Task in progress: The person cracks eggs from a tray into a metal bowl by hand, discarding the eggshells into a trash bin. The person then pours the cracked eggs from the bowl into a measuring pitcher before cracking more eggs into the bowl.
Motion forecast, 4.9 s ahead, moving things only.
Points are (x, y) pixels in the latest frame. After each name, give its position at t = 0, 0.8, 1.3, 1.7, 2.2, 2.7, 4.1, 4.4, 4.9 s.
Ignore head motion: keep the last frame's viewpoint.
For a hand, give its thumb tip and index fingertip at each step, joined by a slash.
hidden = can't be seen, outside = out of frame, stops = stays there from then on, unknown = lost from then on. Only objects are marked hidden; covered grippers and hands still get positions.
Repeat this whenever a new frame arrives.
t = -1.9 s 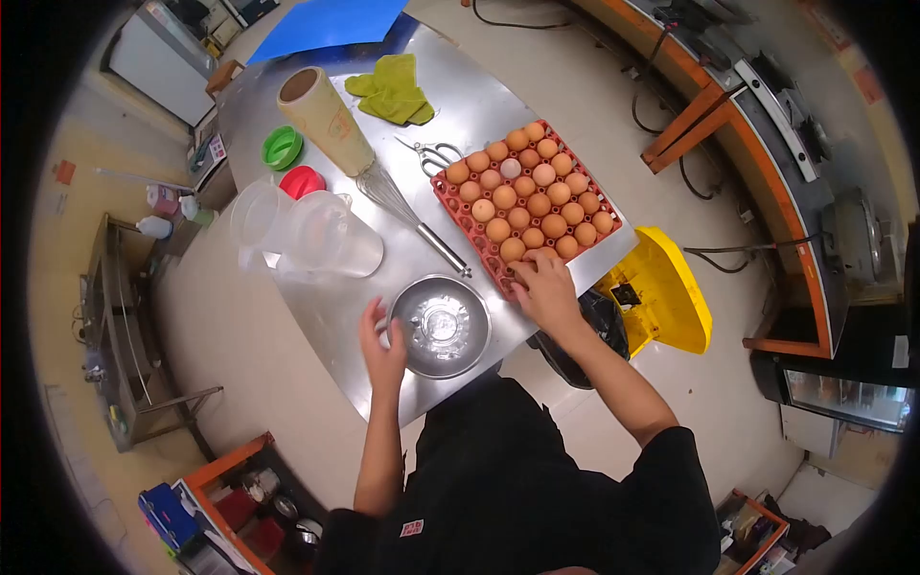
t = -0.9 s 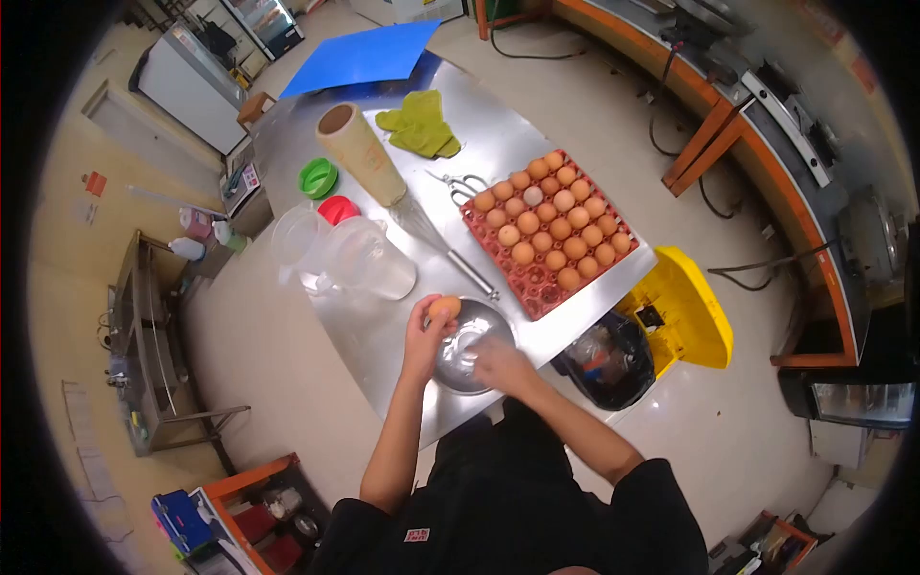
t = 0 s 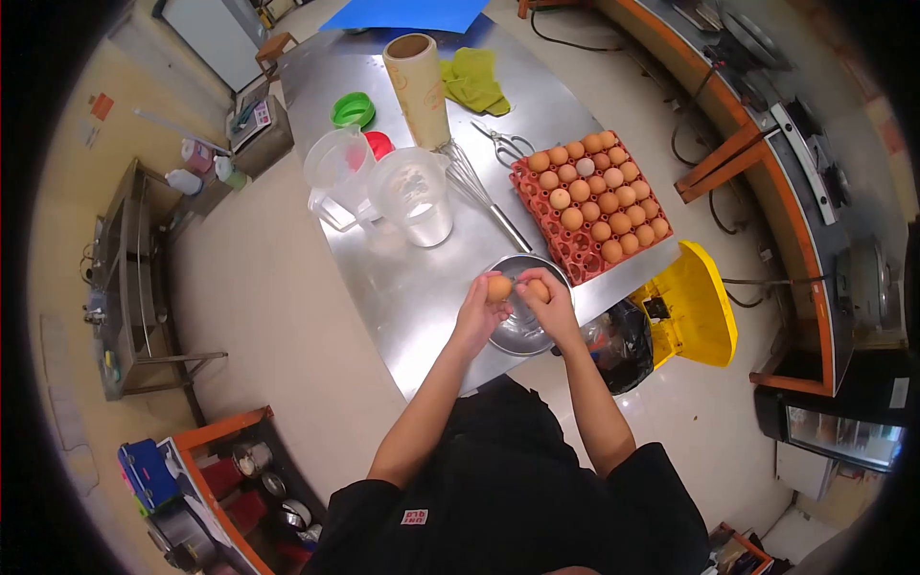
brown egg: (538, 290) (639, 339) (662, 353) (666, 346) (670, 351) (671, 357) (550, 296) (542, 302) (539, 298)
brown egg: (497, 287) (612, 323) (648, 332) (655, 331) (662, 330) hidden (519, 296) stops
left hand: (481, 275)/(500, 275) (608, 306)/(618, 311) (649, 315)/(649, 319) (651, 312)/(651, 316) (660, 314)/(657, 316) (663, 320)/(659, 323) (505, 282)/(514, 286) stops
right hand: (521, 288)/(522, 283) (625, 332)/(632, 326) (652, 341)/(657, 340) (655, 337)/(662, 335) (662, 342)/(665, 343) (665, 345)/(668, 346) (555, 286)/(543, 280) (525, 297)/(525, 297) (523, 296)/(524, 296)

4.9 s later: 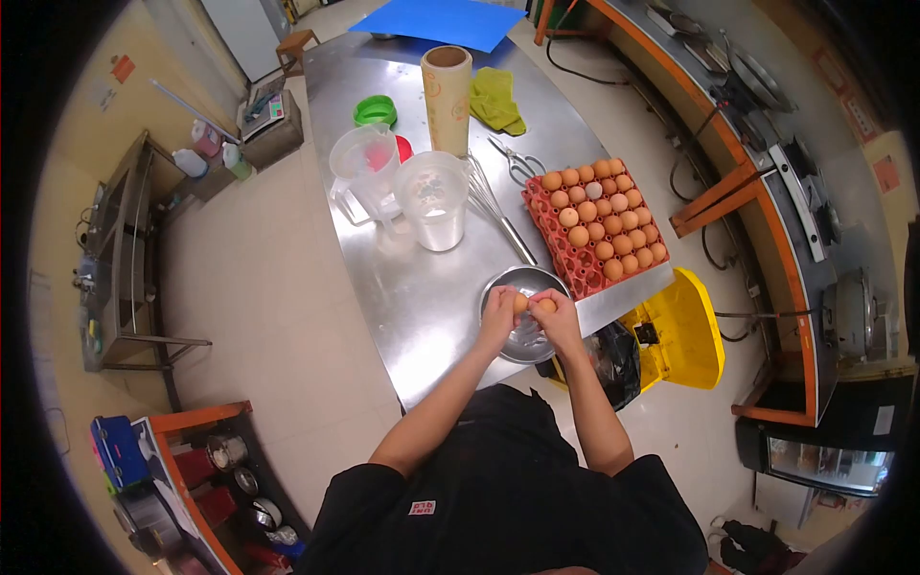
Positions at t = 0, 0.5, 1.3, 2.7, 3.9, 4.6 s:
brown egg: (545, 306) (561, 308) (577, 312) (575, 330) stops
brown egg: (517, 303) (521, 299) (555, 305) (545, 316) (540, 315) (518, 325)
left hand: (510, 287)/(516, 292) (524, 289)/(520, 285) (556, 322)/(560, 292) (527, 324)/(551, 313) (536, 318)/(535, 296) (504, 333)/(520, 316)
right hand: (530, 303)/(531, 304) (547, 302)/(548, 302) (563, 308)/(565, 308) (566, 327)/(568, 324) stops

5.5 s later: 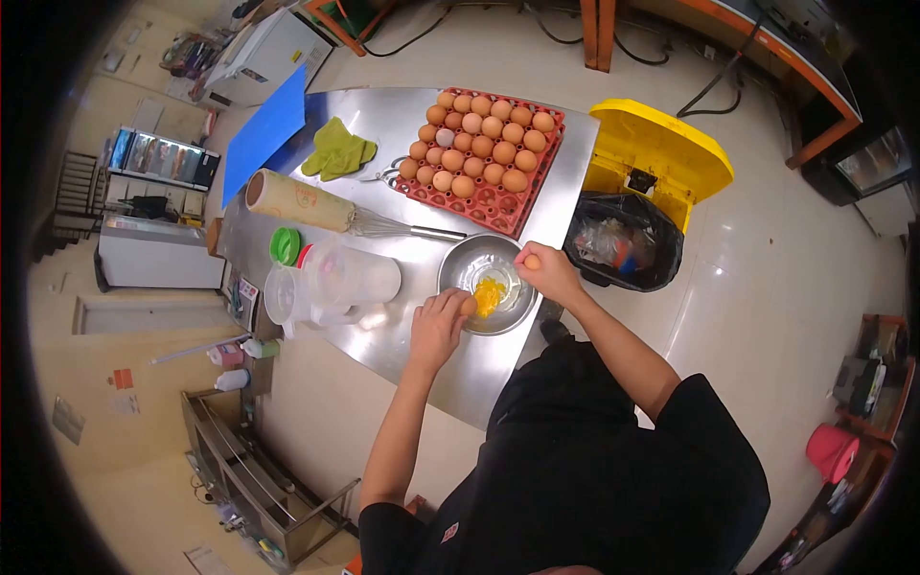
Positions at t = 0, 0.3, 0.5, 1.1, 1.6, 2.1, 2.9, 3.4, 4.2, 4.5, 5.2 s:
brown egg: (532, 262) (531, 262) (530, 263) (503, 271) (493, 273) (496, 266) (589, 244) (638, 234) (479, 257) (471, 268) (483, 277)
brown egg: (466, 305) (461, 302) (458, 299) (465, 294) (468, 290) (473, 281) (633, 229) hidden hidden hidden hidden
brown egg: (515, 180) (515, 180) (515, 180) (515, 180) (515, 180) (515, 180) (515, 180) (516, 178) (464, 284) stops
left hand: (463, 320)/(466, 295) (459, 316)/(460, 292) (457, 314)/(455, 289) (469, 309)/(462, 284) (479, 304)/(465, 279) (484, 294)/(468, 270) (596, 222)/(594, 190) (519, 180)/(513, 161) (453, 289)/(454, 273) (435, 294)/(449, 278) (442, 289)/(453, 277)
right hand: (520, 268)/(523, 261) (521, 268)/(522, 262) (519, 268)/(520, 262) (490, 279)/(491, 272) (479, 278)/(480, 273) (485, 273)/(485, 267) (673, 239)/(669, 240) (645, 215)/(633, 221) (470, 236)/(467, 248) (460, 264)/(464, 272) (468, 283)/(471, 280)

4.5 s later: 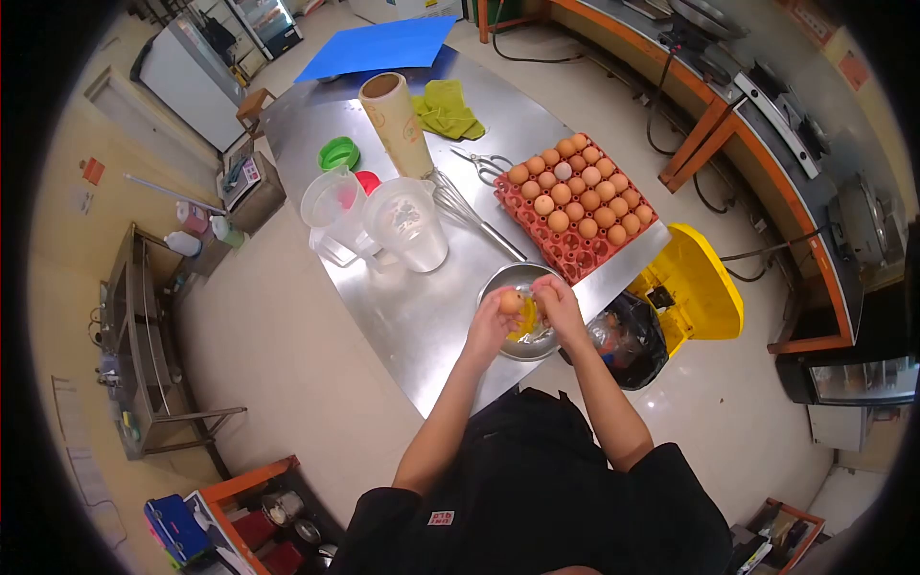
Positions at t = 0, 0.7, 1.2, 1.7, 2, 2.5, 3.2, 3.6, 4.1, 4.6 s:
brown egg: (542, 293) (542, 305) (566, 301) (569, 300) (557, 297) (580, 297) hidden hidden (605, 301) (530, 298)
brown egg: (509, 302) (510, 306) (513, 290) (512, 297) (517, 305) (546, 305) hidden hidden hidden hidden
brown egg: (617, 236) (617, 236) (617, 236) (617, 236) (617, 236) (617, 236) (617, 236) (617, 234) (551, 282) (511, 304)
left hand: (496, 296)/(511, 289) (499, 294)/(512, 290) (525, 296)/(520, 279) (513, 311)/(517, 286) (518, 323)/(521, 292) (548, 322)/(551, 291) (632, 273)/(644, 255) (620, 241)/(625, 231) (553, 282)/(553, 267) (512, 306)/(509, 289)
right hand: (537, 284)/(532, 292) (528, 303)/(529, 302) (552, 300)/(553, 297) (557, 300)/(558, 295) (545, 297)/(547, 294) (567, 295)/(565, 293) (668, 348)/(668, 347) (666, 343)/(663, 342) (610, 283)/(600, 284) (536, 281)/(527, 288)

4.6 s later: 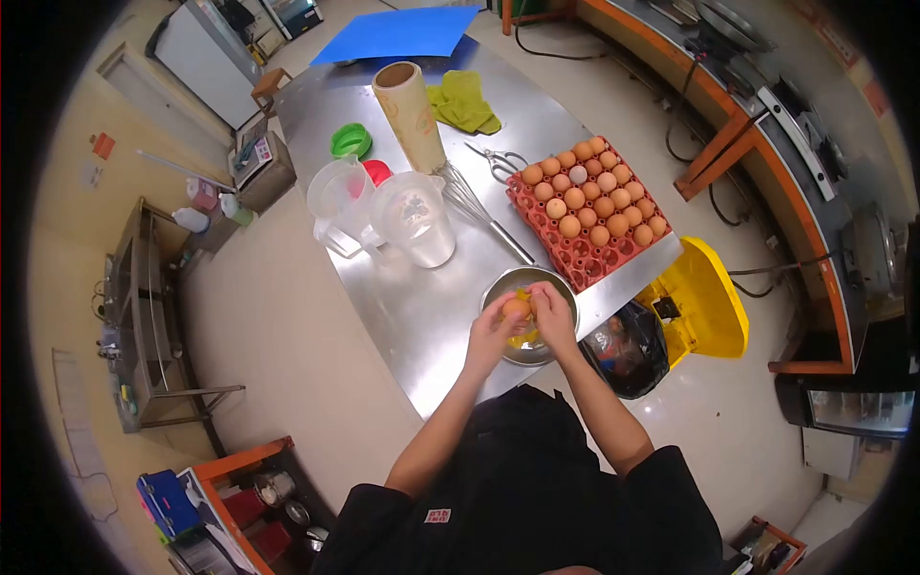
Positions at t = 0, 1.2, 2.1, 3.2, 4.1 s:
brown egg: (515, 308) (489, 309) (487, 317) (510, 313) (491, 313)
brown egg: (644, 234) (644, 234) (642, 234) (533, 308) (534, 306)
left hand: (515, 311)/(514, 293) (480, 309)/(488, 299) (477, 318)/(484, 307) (510, 316)/(507, 302) (487, 315)/(487, 301)
right hand: (542, 287)/(533, 292) (529, 310)/(528, 281) (635, 237)/(650, 220) (536, 295)/(522, 300) (529, 322)/(530, 302)

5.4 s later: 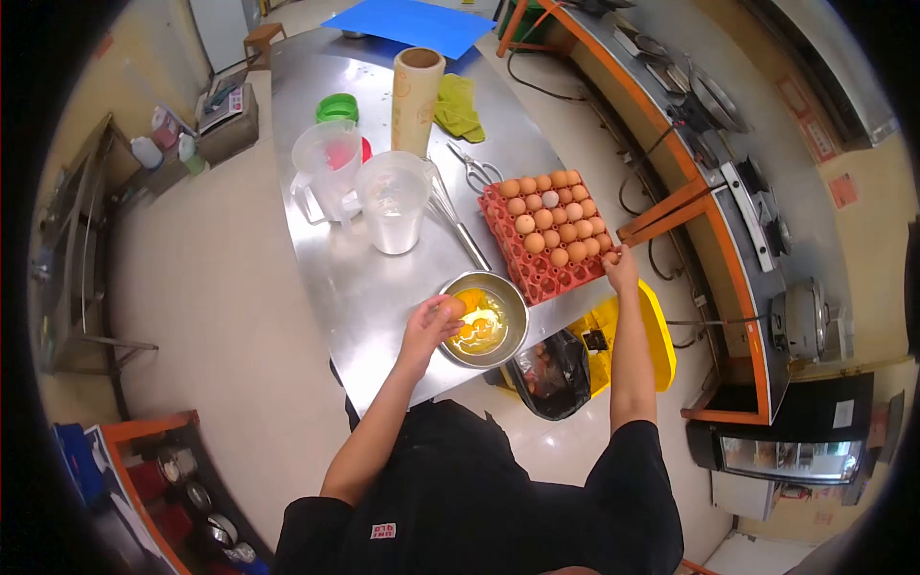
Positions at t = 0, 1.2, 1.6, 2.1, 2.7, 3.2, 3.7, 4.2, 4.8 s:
brown egg: (451, 308) (463, 311) (447, 309) (440, 313) (441, 314) (435, 311) (444, 320) (442, 301) (439, 281)
brown egg: (611, 257) (481, 307) (488, 314) (491, 307) (503, 304) hidden hidden hidden hidden
left hand: (447, 307)/(448, 298) (468, 313)/(466, 298) (450, 310)/(448, 295) (442, 312)/(441, 297) (443, 314)/(441, 300) (437, 311)/(435, 297) (448, 320)/(446, 305) (448, 303)/(446, 289) (444, 282)/(443, 268)
right hand: (604, 258)/(615, 251) (491, 298)/(479, 297) (483, 321)/(489, 306) (492, 328)/(497, 290) (503, 322)/(501, 293) (583, 330)/(583, 324) (585, 273)/(579, 276) stops

